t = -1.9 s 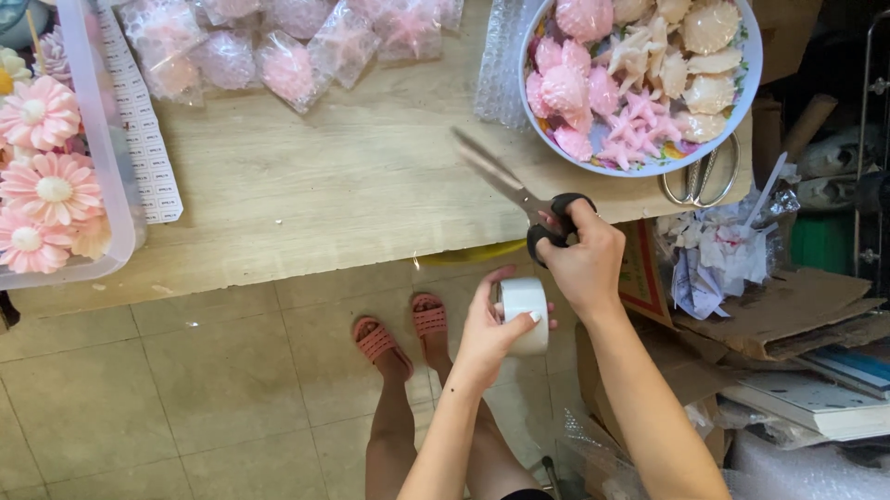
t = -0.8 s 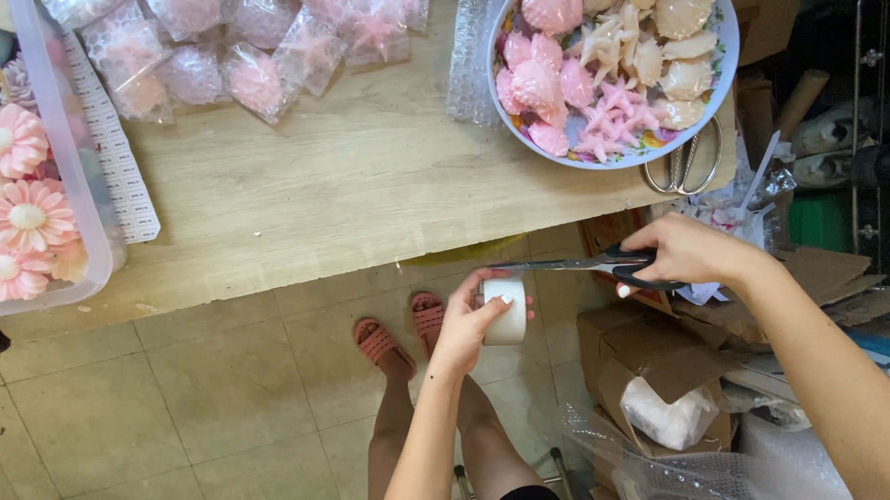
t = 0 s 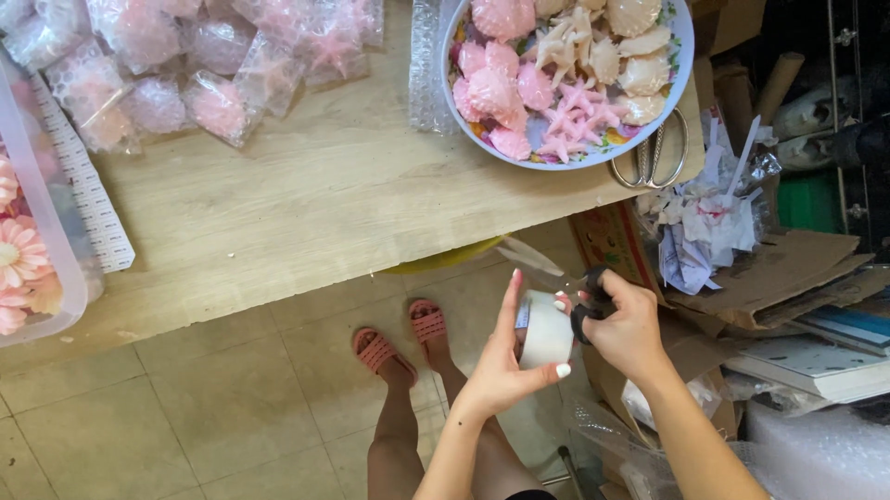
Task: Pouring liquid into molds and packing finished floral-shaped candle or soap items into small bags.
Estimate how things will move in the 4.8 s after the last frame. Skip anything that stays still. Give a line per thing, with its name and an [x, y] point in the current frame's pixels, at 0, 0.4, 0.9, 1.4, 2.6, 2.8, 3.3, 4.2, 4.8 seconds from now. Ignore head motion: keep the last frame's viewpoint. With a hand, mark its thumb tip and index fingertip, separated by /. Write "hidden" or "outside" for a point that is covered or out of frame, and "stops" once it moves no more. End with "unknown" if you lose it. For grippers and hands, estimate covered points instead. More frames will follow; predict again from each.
black-handled scissors: [567, 285] [557, 237] [523, 220] [627, 262] [629, 297] [597, 297] [328, 193] [267, 205] [267, 205]
roll of clear tape: [544, 331] [537, 311] [533, 298] [527, 300] [552, 326] [552, 344] outside hidden hidden
left hand: [560, 363]/[524, 279] [548, 313]/[527, 262] [548, 298]/[527, 257] [536, 292]/[525, 269] [562, 333]/[554, 303] [561, 345]/[555, 313] [430, 466]/[440, 467] unknown
right hand: [574, 310]/[583, 294] [570, 253]/[566, 228] [552, 228]/[554, 199] [648, 297]/[663, 260] [590, 316]/[604, 293] [571, 324]/[582, 313] [398, 242]/[420, 203] unknown

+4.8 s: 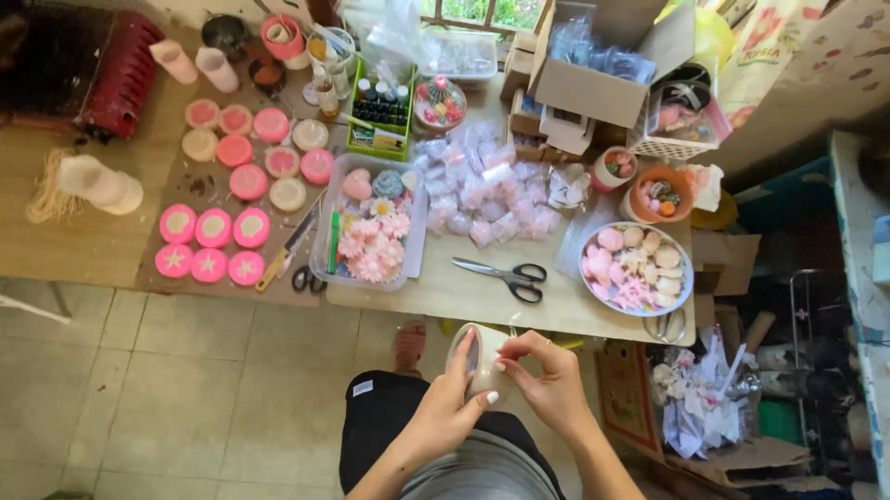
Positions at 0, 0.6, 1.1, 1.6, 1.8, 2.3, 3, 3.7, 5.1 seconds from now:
roll of clear tape: [481, 365] [471, 290] [489, 315] [474, 194] [514, 100] [523, 84] [481, 78] stops
small piece of bubble wrap: [573, 244] [573, 244] [573, 244] [573, 244] [573, 244] [573, 244] [578, 204] [593, 192] [551, 283]
left hand: [488, 392]/[466, 324] [484, 360]/[471, 291] [487, 355]/[487, 335] [408, 307]/[408, 299] [393, 315]/[393, 307] [358, 355]/[355, 348] [364, 340]/[367, 343] [480, 275]/[481, 278] [550, 295]/[542, 259]
right hand: [503, 360]/[501, 343] [495, 324]/[499, 320] [501, 329]/[493, 337] [486, 239]/[487, 232] [512, 141]/[513, 140] [514, 111]/[517, 108] [581, 193]/[596, 194] [612, 173]/[613, 173] [581, 238]/[593, 225]

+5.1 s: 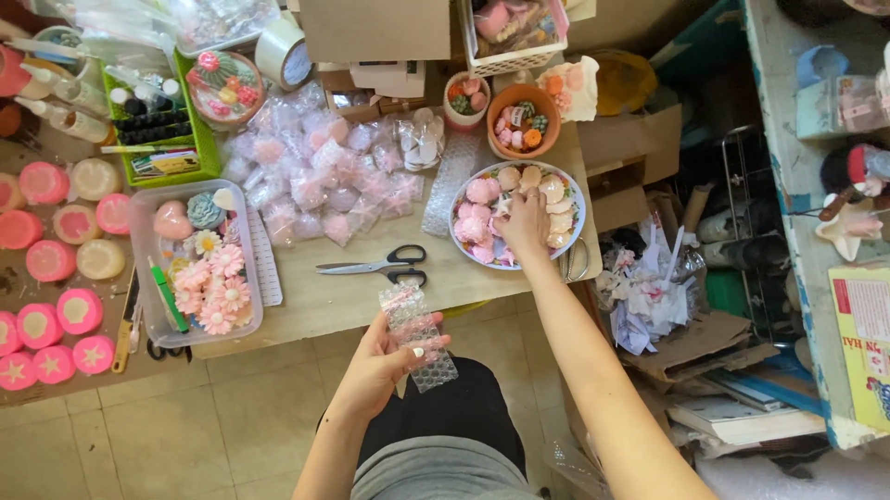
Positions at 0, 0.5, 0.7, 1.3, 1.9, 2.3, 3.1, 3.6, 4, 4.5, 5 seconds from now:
small piece of bubble wrap: [417, 336] [418, 315] [428, 300] [431, 314] [432, 312] [432, 327] [428, 341] [432, 338] [436, 329] [447, 315] [454, 324]
cream starfish-shaped candle: [503, 208] [515, 205] [480, 277] [433, 325] [434, 326] [430, 333] [423, 324] [426, 328] [431, 329] [442, 318] [442, 318]
left hand: [417, 353]/[412, 296] [415, 345]/[407, 271] [422, 340]/[415, 258] [422, 362]/[421, 269] [423, 365]/[422, 271] [419, 374]/[423, 274] [425, 335]/[437, 302] [411, 340]/[437, 309] [430, 339]/[444, 308] [436, 345]/[443, 302] [412, 328]/[435, 292]
right hand: [498, 219]/[511, 199] [523, 218]/[522, 211] [500, 280]/[498, 269] [447, 335]/[448, 320] [447, 336]/[450, 322] [445, 338]/[452, 322] [445, 337]/[429, 323] [463, 366]/[425, 348] [442, 367]/[442, 358] [457, 330]/[458, 322] [482, 351]/[482, 325]

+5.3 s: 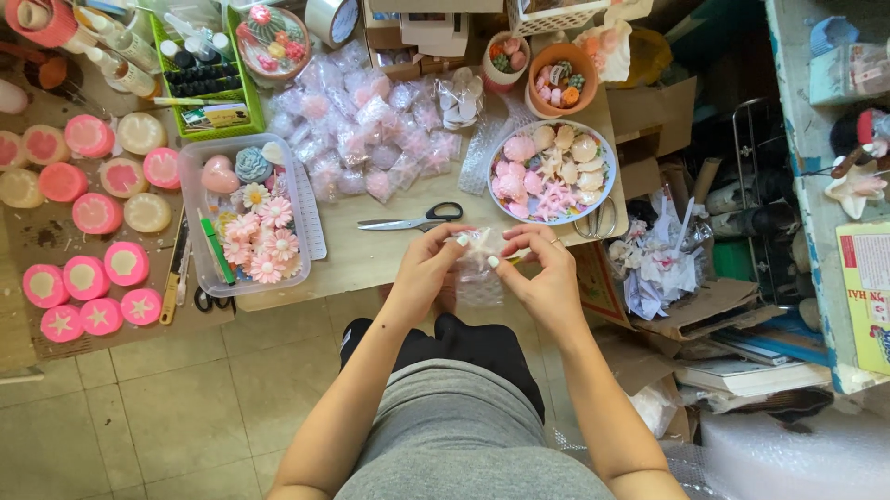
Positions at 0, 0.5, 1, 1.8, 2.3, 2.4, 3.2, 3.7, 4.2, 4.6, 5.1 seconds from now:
small piece of bubble wrap: [477, 268] [476, 269] [479, 270] [473, 262] [472, 261] [471, 257] [477, 260] [467, 268] [468, 255] [476, 245] [491, 243]
left hand: [461, 243]/[476, 233] [455, 249]/[476, 226] [463, 235]/[477, 237] [463, 234]/[480, 235] [458, 244]/[478, 235] [458, 244]/[477, 236] [476, 266]/[484, 244] [468, 260]/[477, 236] [465, 240]/[480, 224] [472, 248]/[485, 226] [478, 250]/[494, 230]
right hand: [496, 263]/[506, 254] [497, 252]/[509, 249] [481, 286]/[482, 243] [481, 277]/[494, 229] [480, 273]/[490, 223] [480, 273]/[488, 222] [508, 220]/[516, 192] [491, 265]/[482, 256] [484, 287]/[476, 264] [489, 258]/[492, 246] [500, 236]/[511, 217]

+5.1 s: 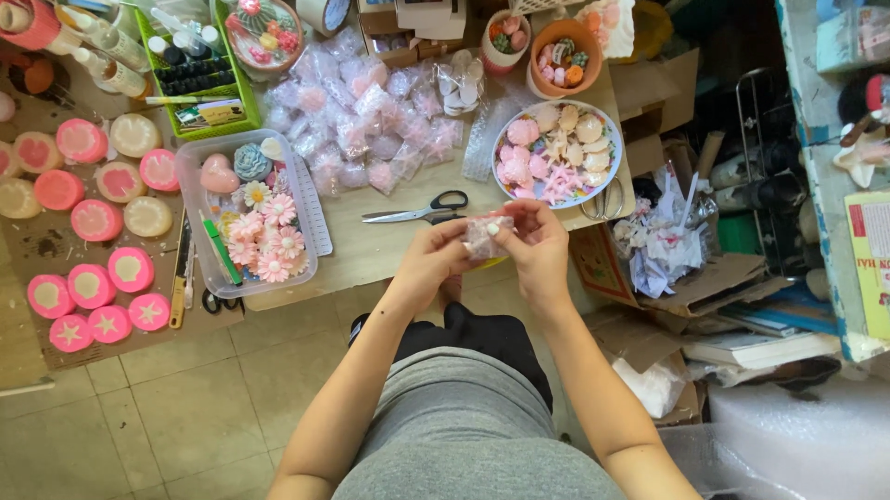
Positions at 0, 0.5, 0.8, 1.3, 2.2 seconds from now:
small piece of bubble wrap: [485, 236] [463, 214] [450, 229] [463, 235] [470, 265]
cream starfish-shaped candle: [485, 235] [464, 213] [451, 227] [463, 234] [468, 265]
left hand: [472, 244]/[488, 223] [454, 211]/[463, 200] [441, 222]/[445, 209] [453, 225]/[457, 214] [464, 239]/[464, 243]
right hand: [494, 229]/[504, 210] [559, 239]/[556, 237] [528, 261]/[516, 255] [536, 236]/[542, 232] [495, 253]/[505, 235]

